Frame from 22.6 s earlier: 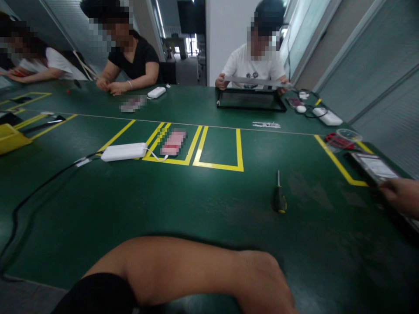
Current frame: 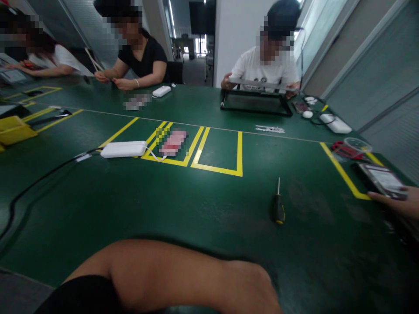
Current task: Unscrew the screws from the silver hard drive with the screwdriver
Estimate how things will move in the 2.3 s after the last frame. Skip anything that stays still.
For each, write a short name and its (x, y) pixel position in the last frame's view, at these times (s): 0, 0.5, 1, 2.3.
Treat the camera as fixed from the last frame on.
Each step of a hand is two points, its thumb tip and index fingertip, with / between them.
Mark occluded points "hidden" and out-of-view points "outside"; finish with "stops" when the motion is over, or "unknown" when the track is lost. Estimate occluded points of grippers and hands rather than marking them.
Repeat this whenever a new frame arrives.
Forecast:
silver hard drive: hidden hidden (355, 181) (238, 224)
left hand: outside outside outside (226, 254)/(230, 235)

